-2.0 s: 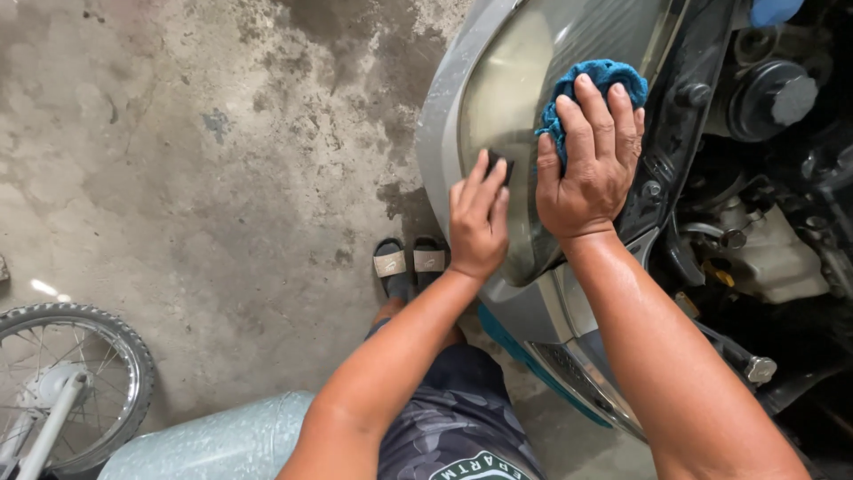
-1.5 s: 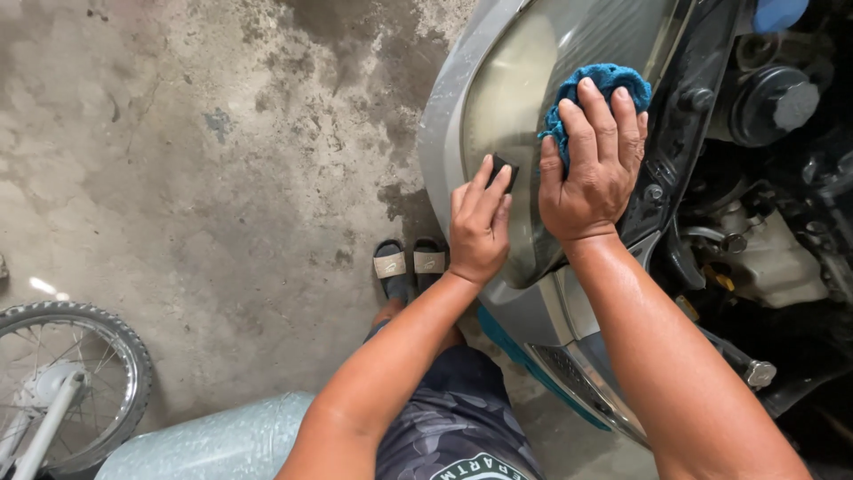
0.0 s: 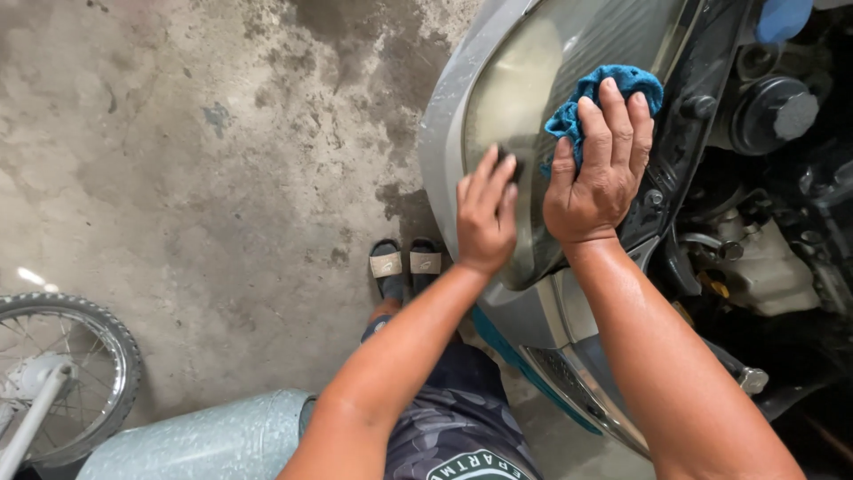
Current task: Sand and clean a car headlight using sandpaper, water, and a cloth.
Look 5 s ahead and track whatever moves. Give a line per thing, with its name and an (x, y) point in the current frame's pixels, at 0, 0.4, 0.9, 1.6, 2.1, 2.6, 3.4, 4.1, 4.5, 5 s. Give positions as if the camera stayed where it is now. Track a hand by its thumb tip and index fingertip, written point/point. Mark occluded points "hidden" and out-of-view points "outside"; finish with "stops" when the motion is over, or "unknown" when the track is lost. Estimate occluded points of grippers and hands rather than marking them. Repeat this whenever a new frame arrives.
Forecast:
folded black sandpaper: (507, 168) (493, 168) (481, 162) (483, 98) (480, 126) (474, 171) (498, 78) (501, 96) (495, 110) (504, 84)
left hand: (513, 180)/(512, 151) (495, 186)/(492, 159) (487, 181)/(482, 154) (481, 124)/(478, 92) (476, 143)/(471, 114) (477, 178)/(471, 150) (493, 97)/(495, 67) (499, 109)/(501, 78) (494, 122)/(495, 93) (501, 95)/(503, 62)

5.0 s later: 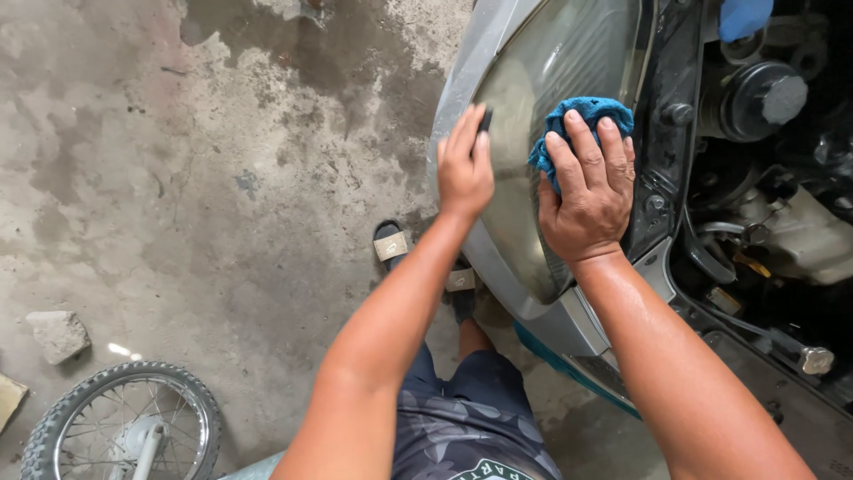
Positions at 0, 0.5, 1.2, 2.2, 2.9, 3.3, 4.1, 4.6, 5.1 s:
folded black sandpaper: (484, 123) (504, 87) (502, 157) (478, 126) (470, 154) (466, 161) (465, 174) (464, 146) (474, 114)
blue cloth: (581, 133) (583, 125) (582, 130) (580, 140) (552, 144) stops
left hand: (483, 133)/(479, 104) (500, 115)/(499, 83) (505, 181)/(506, 151) (473, 137)/(470, 110) (471, 161)/(465, 136) (467, 170)/(460, 145) (465, 180)/(460, 155) (466, 159)/(461, 133) (472, 128)/(468, 101)
right hand: (547, 172)/(549, 135) (546, 172)/(550, 135) (542, 172)/(548, 137) (546, 176)/(549, 142) (527, 185)/(518, 153) stops

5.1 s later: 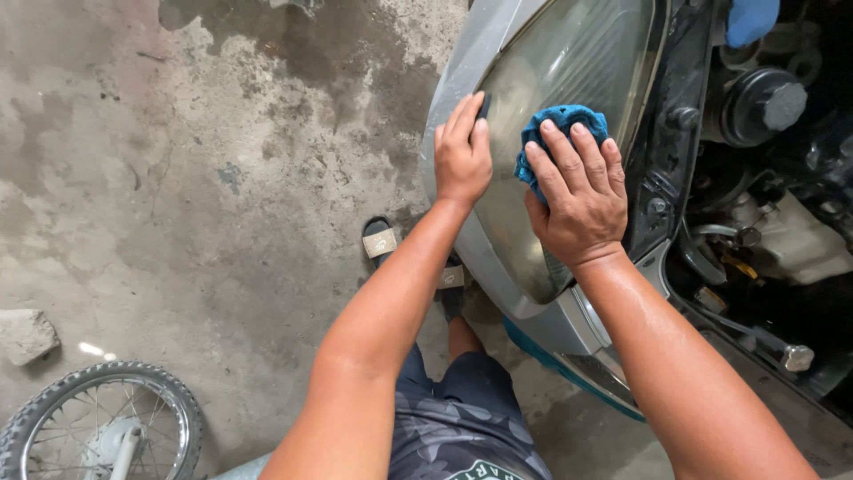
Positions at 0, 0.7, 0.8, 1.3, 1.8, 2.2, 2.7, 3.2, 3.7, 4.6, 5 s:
folded black sandpaper: (482, 108) (506, 182) (512, 125) (460, 213) (418, 216) (425, 216) (416, 259) (415, 307) (279, 294) outside outside
blue cloth: (561, 141) (575, 137) (573, 139) (553, 84) (476, 174) (539, 80) (582, 144) (540, 277) (464, 227) outside outside
left hand: (480, 122)/(476, 95) (514, 200)/(511, 170) (520, 141)/(518, 108) (461, 224)/(457, 200) (418, 225)/(413, 204) (424, 226)/(419, 203) (415, 271)/(409, 246) (407, 302)/(409, 276) (252, 285)/(259, 249) outside outside
right hand: (535, 181)/(531, 145) (541, 176)/(551, 133) (539, 180)/(549, 135) (508, 134)/(521, 87) (479, 221)/(477, 195) (511, 134)/(507, 103) (559, 199)/(545, 158) (537, 304)/(531, 291) (483, 202)/(476, 178) unknown

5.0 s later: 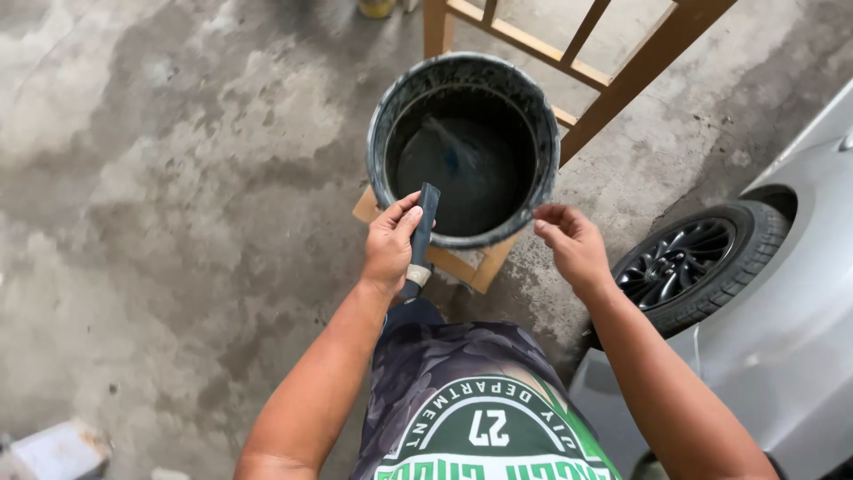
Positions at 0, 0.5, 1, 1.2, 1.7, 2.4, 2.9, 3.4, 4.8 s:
folded black sandpaper: (424, 224) (419, 168) (431, 155) (446, 151) (444, 160) (438, 157) (476, 143) (465, 168) (584, 474)
blue cloth: (453, 159) (461, 124) (466, 152) (461, 108) (488, 130) (481, 75) (482, 129) (490, 150) outside
left hand: (418, 209)/(426, 193) (415, 157)/(425, 149) (432, 145)/(441, 141) (446, 136)/(453, 132) (445, 149)/(452, 146) (442, 144)/(447, 141) (470, 140)/(477, 137) (469, 153)/(479, 154) (602, 478)/(607, 474)
right hand: (541, 223)/(538, 214) (470, 169)/(467, 148) (468, 180)/(475, 170) (479, 136)/(483, 136) (502, 130)/(510, 144) (511, 122)/(512, 110) (498, 124)/(489, 132) (505, 145)/(499, 149) outside

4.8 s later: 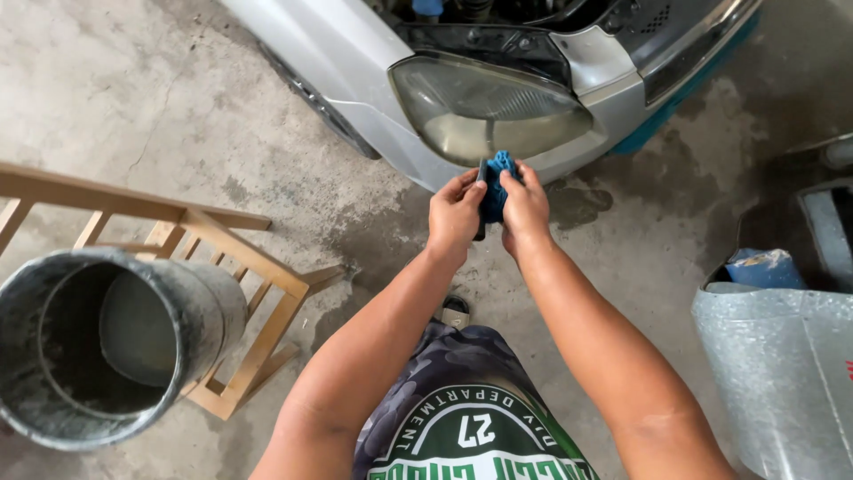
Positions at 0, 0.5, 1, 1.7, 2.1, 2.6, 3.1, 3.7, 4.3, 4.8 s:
folded black sandpaper: (481, 200) (452, 130) (419, 73) (417, 77) (424, 76) (472, 101) (501, 134) (548, 89) (559, 62) (541, 63)
blue cloth: (498, 183) (561, 95) (461, 51) (456, 20) (530, 87) outside (550, 77) outside stops
left hand: (483, 184)/(483, 172) (449, 114)/(448, 105) (409, 61)/(405, 55) (410, 65)/(405, 61) (415, 61)/(409, 57) (464, 91)/(452, 87) (492, 123)/(481, 120) (539, 77)/(521, 80) (565, 53)/(549, 61) (553, 59)/(539, 66)
right hand: (506, 174)/(508, 163) (552, 88)/(569, 90) (425, 86)/(422, 51) (448, 53)/(436, 49) (546, 105)/(520, 106) (481, 33)/(457, 13) (570, 97)/(547, 95) outside outside outside

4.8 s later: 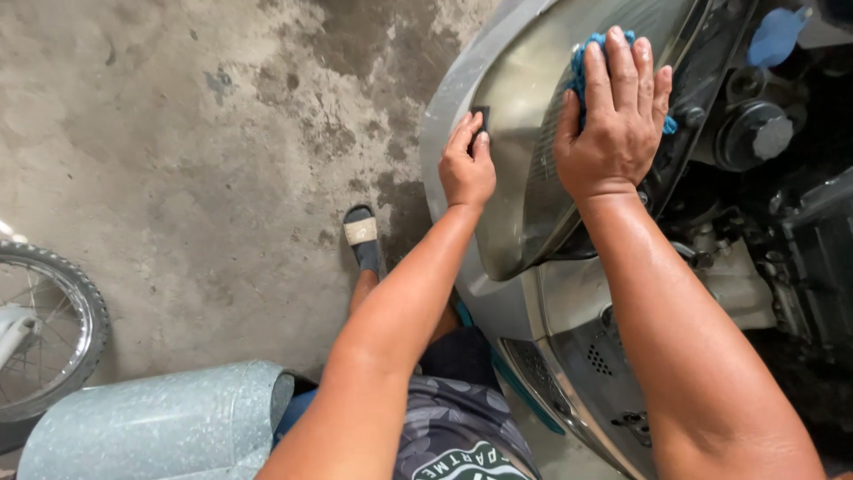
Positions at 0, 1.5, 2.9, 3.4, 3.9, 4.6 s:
folded black sandpaper: (480, 125) (482, 198) (477, 194) (486, 175) (485, 161) (475, 181)
left hand: (483, 143)/(477, 123) (486, 205)/(479, 187) (482, 203)/(478, 186) (491, 187)/(486, 169) (488, 169)/(484, 152) (480, 189)/(474, 169)

